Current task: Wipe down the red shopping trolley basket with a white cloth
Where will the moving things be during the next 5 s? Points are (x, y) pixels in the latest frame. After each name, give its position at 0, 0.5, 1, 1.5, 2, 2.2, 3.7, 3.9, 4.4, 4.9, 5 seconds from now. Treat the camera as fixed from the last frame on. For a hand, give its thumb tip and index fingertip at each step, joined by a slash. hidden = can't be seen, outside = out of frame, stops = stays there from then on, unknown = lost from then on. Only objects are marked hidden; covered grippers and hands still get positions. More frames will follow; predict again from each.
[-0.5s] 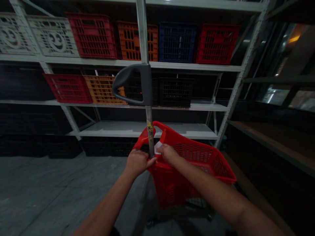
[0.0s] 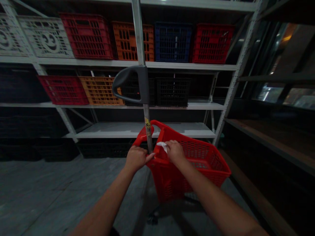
red shopping trolley: (181, 164) (178, 163) (177, 161) (178, 161) (178, 158) stops
white cloth: (162, 146) (181, 163) (180, 163) (176, 162) (174, 182) (173, 189) hidden (171, 191) (174, 194) (183, 190) (181, 194)
left hand: (153, 153)/(145, 156) (151, 152)/(143, 154) (150, 150)/(142, 152) (149, 151)/(142, 152) (174, 181)/(172, 167) (175, 185)/(173, 187) unknown
right hand: (164, 148)/(161, 147) (182, 166)/(176, 162) (183, 168)/(176, 162) (180, 167)/(173, 161) (176, 177)/(172, 177) (177, 177)/(176, 177) (179, 155)/(179, 156) (174, 193)/(173, 178) (179, 193)/(177, 189) (183, 183)/(185, 188) (182, 186)/(187, 191)

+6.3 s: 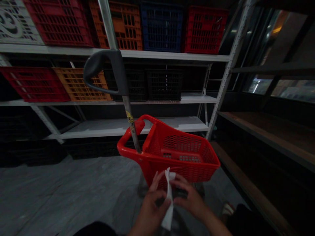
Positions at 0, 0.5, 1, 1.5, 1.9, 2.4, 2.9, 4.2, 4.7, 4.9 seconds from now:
white cloth: (169, 199) (168, 217) (162, 153) (156, 156) (162, 157) (158, 157) (174, 161) (175, 157) (157, 153) (176, 158)
left hand: (169, 198)/(168, 204) (166, 201)/(170, 204) (142, 150)/(137, 148) (143, 149)/(138, 150) (142, 149)/(138, 150) (142, 149)/(139, 149) (141, 148)/(137, 149) (141, 144)/(137, 145) (139, 144)/(136, 144) (137, 143)/(134, 143)
right hand: (175, 198)/(172, 181) (165, 211)/(160, 203) (171, 157)/(163, 152) (160, 160)/(153, 154) (164, 160)/(158, 157) (157, 158)/(151, 157) (176, 162)/(171, 160) (176, 159)/(173, 158) (158, 156)/(157, 154) (178, 161)/(176, 160)

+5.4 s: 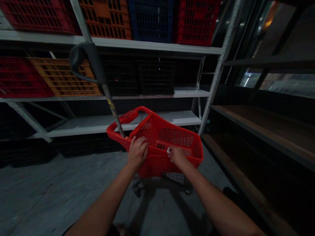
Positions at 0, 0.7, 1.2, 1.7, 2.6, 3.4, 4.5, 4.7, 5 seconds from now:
red shopping trolley: (158, 145) (157, 144) (155, 145) (155, 146) (154, 145) (152, 144) (150, 146) stops
white cloth: (169, 151) (155, 151) (169, 158) (181, 170) (170, 167) (169, 169) (181, 155) (167, 167) (175, 159)
left hand: (146, 147)/(148, 143) (150, 147)/(149, 148) (147, 146)/(146, 147) (143, 146)/(142, 146) (152, 147)/(152, 148) (154, 152)/(152, 156) (149, 153)/(148, 157) (148, 153)/(146, 158) (144, 152)/(141, 157)
right hand: (170, 153)/(168, 152) (157, 153)/(156, 152) (170, 160)/(169, 159) (181, 170)/(179, 168) (171, 170)/(170, 169) (172, 171)/(169, 170) (182, 158)/(179, 157) (170, 170)/(166, 167) (176, 165)/(170, 163)

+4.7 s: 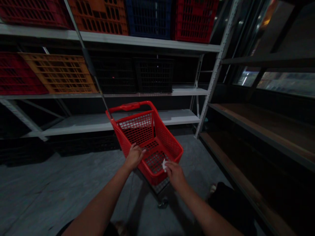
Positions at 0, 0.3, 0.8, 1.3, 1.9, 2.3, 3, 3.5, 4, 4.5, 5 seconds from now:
red shopping trolley: (147, 144) (146, 144) (144, 144) (144, 145) (145, 147) (147, 148) (151, 145) (154, 143) (153, 144) (152, 145) (150, 146)
white cloth: (164, 165) (172, 157) (173, 155) (168, 162) (169, 160) (160, 172) (154, 173) (162, 149) (152, 160) (148, 165) (157, 149)
left hand: (145, 151)/(144, 156) (141, 151)/(139, 156) (164, 167)/(159, 171) (159, 173)/(155, 177) (150, 177)/(144, 182) (145, 180)/(139, 183) (140, 169)/(140, 172) (142, 164)/(142, 170) (139, 165)/(139, 171) (134, 170)/(135, 176) (137, 165)/(136, 167)
right hand: (168, 168)/(163, 164) (173, 162)/(168, 161) (176, 160)/(170, 158) (171, 166)/(166, 166) (172, 163)/(167, 162) (164, 176)/(159, 176) (154, 180)/(149, 178) (164, 154)/(159, 154) (156, 164)/(151, 164) (152, 169)/(146, 169) (157, 154)/(153, 151)

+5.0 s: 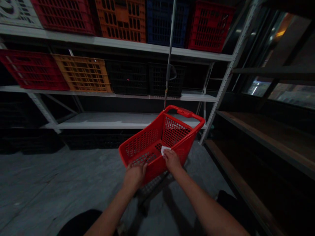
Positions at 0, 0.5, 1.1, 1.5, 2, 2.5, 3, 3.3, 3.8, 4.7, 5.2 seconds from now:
red shopping trolley: (158, 147) (158, 146) (158, 147) (161, 148) (162, 149) (161, 148) (161, 146) (162, 145) (158, 145) (149, 147) (147, 147)
white cloth: (164, 150) (175, 142) (178, 142) (161, 150) (200, 138) (182, 143) (195, 138) (183, 141) (198, 141) (191, 148) (175, 146)
left hand: (145, 164)/(144, 166) (148, 162)/(145, 164) (143, 163)/(139, 166) (140, 162)/(136, 166) (138, 161)/(135, 165) (136, 159)/(135, 162) (151, 148)/(150, 150) (178, 145)/(172, 147) (167, 146)/(160, 148) (155, 148)/(150, 151) (153, 149)/(148, 152)
right hand: (165, 155)/(160, 153) (174, 147)/(170, 145) (179, 144)/(175, 143) (161, 157)/(157, 156) (201, 141)/(197, 138) (184, 147)/(180, 148) (196, 144)/(191, 140) (185, 147)/(180, 144) (198, 147)/(194, 145) (189, 153)/(185, 151) (178, 153)/(173, 149)

